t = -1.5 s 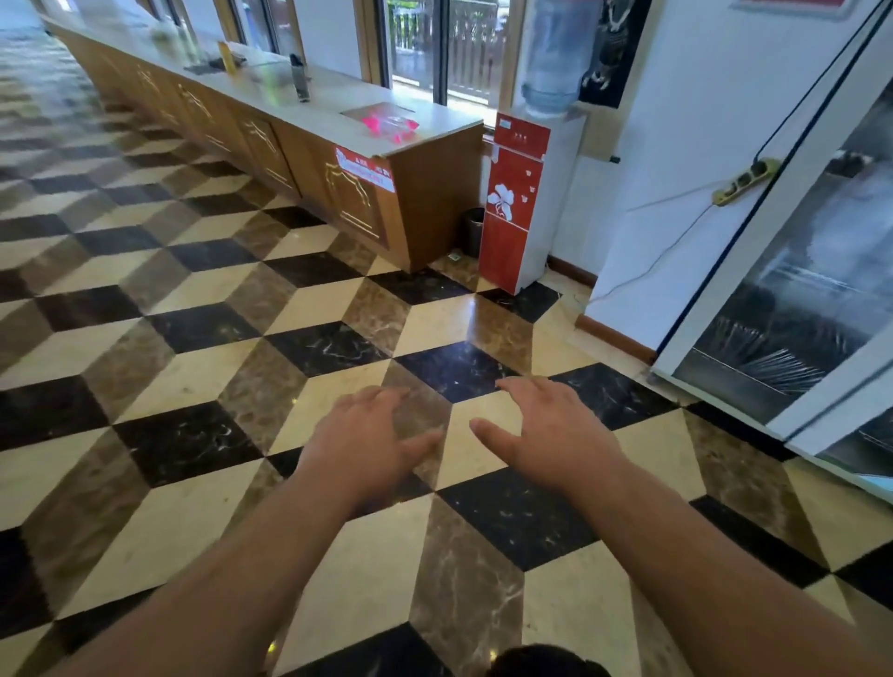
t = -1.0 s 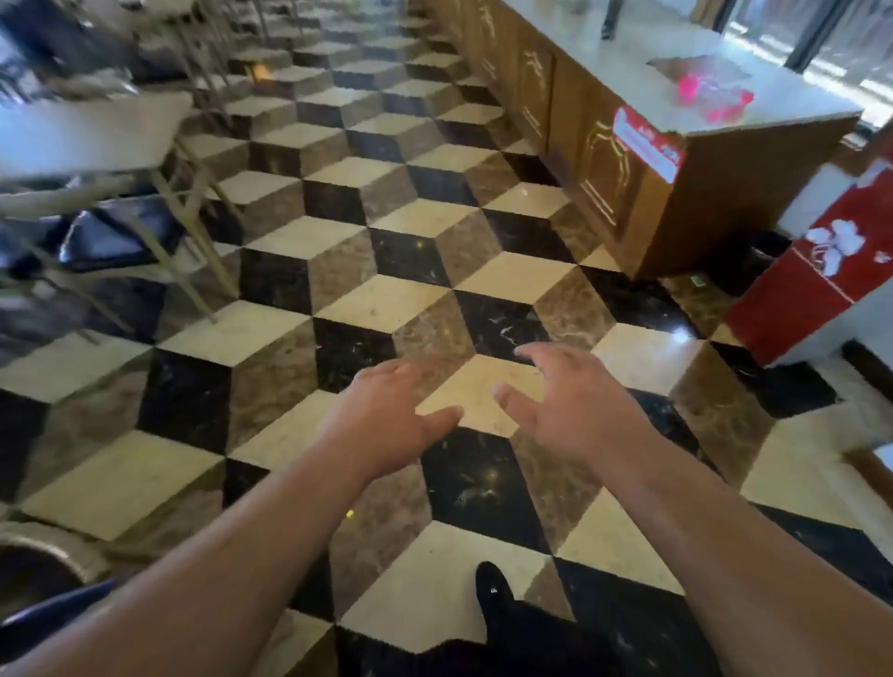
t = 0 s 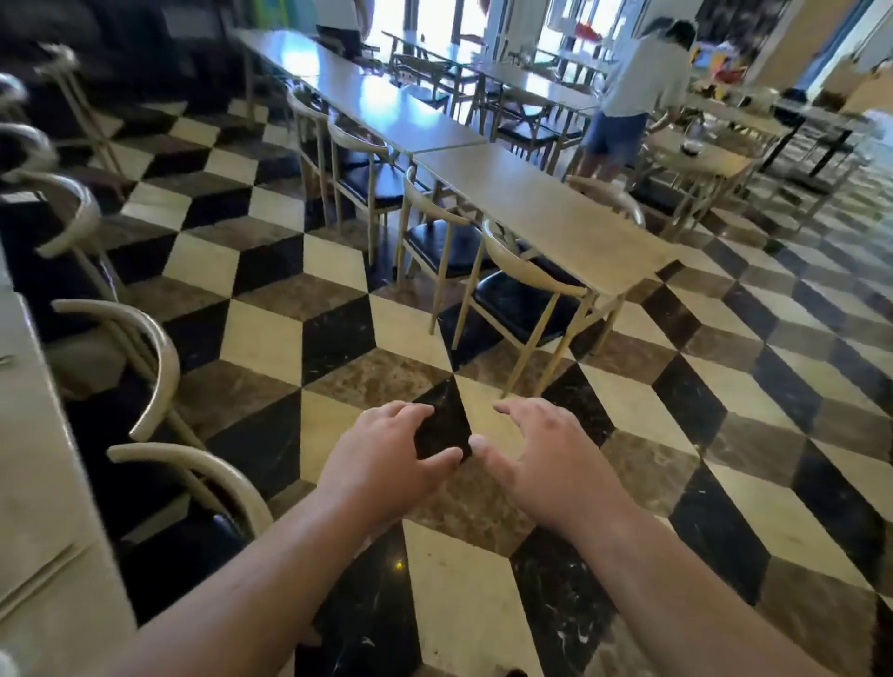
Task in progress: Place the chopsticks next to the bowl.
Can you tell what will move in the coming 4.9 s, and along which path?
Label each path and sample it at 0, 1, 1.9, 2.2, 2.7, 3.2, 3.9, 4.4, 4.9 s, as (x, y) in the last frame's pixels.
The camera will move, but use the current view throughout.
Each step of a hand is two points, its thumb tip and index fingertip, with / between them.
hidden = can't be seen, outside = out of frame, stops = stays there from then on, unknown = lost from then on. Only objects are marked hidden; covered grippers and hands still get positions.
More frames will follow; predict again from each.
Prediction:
pair of wooden chopsticks: (38, 581) (38, 581) (38, 581) outside outside outside outside stops
left hand: (468, 442)/(436, 391) (52, 379)/outside outside (9, 589)/(10, 602) (11, 593)/(5, 598) (16, 589)/(8, 610) (26, 603)/(30, 597) (20, 608)/(17, 606) (22, 609)/(18, 605)
right hand: (472, 430)/(490, 395) (12, 342)/outside outside outside outside outside (17, 590)/(18, 594) (21, 595)/(18, 594) (26, 590)/(22, 588)

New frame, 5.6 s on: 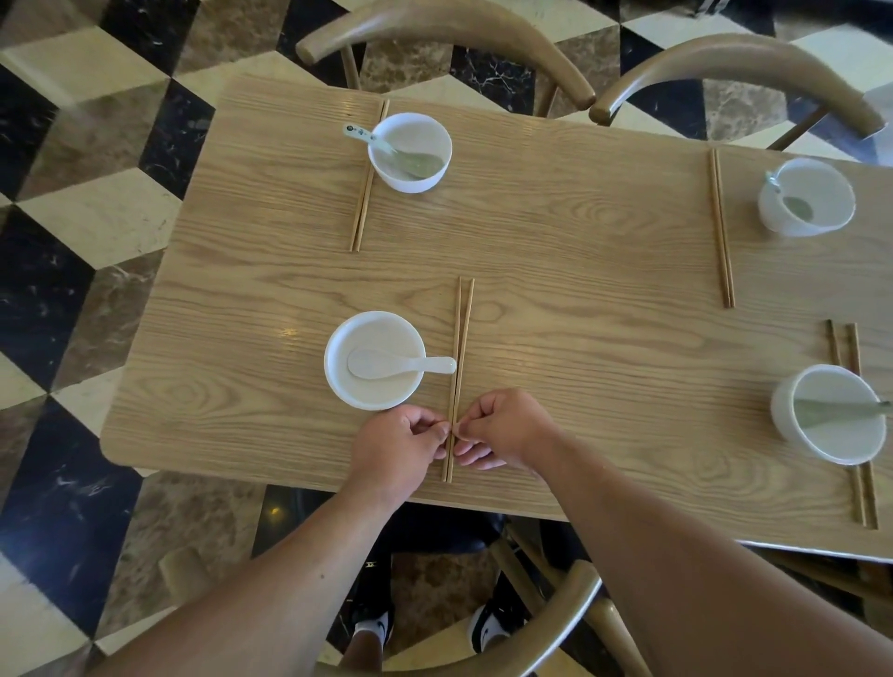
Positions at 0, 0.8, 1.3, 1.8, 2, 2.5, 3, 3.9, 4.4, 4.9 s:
pair of wooden chopsticks: (456, 380) (455, 378) (454, 379) (468, 347) stops
wooden chopstick: (865, 426) (865, 426) (865, 426) (865, 426) (865, 426) (865, 426) (865, 426) (865, 426) (865, 426) outside
left hand: (444, 424)/(448, 427) (440, 425)/(443, 427) (440, 425)/(444, 427) (496, 455)/(502, 457) (689, 480)/(693, 496) outside/(892, 507) (883, 489)/(880, 497) (890, 489)/(885, 497) (885, 492)/(883, 499) (879, 491)/(883, 499)
right hand: (464, 433)/(463, 434) (453, 429)/(460, 429) (453, 429)/(461, 431) (517, 465)/(520, 475) (704, 494)/(716, 513) outside outside outside outside outside

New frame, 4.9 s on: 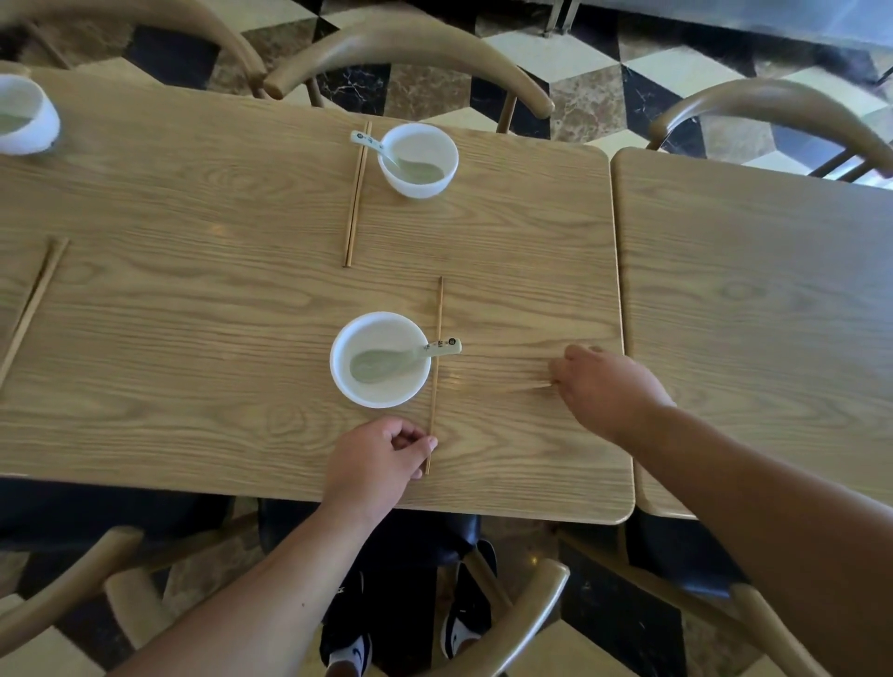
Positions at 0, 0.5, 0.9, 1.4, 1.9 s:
wooden chopstick: (513, 388) (453, 378) (442, 378) stops
left hand: (435, 439)/(430, 446) (433, 439)/(429, 443) (429, 438)/(429, 440) (430, 439)/(429, 442) (416, 437)/(427, 446)
right hand: (565, 383)/(556, 383) (444, 412)/(453, 418) (444, 437)/(444, 442) stops

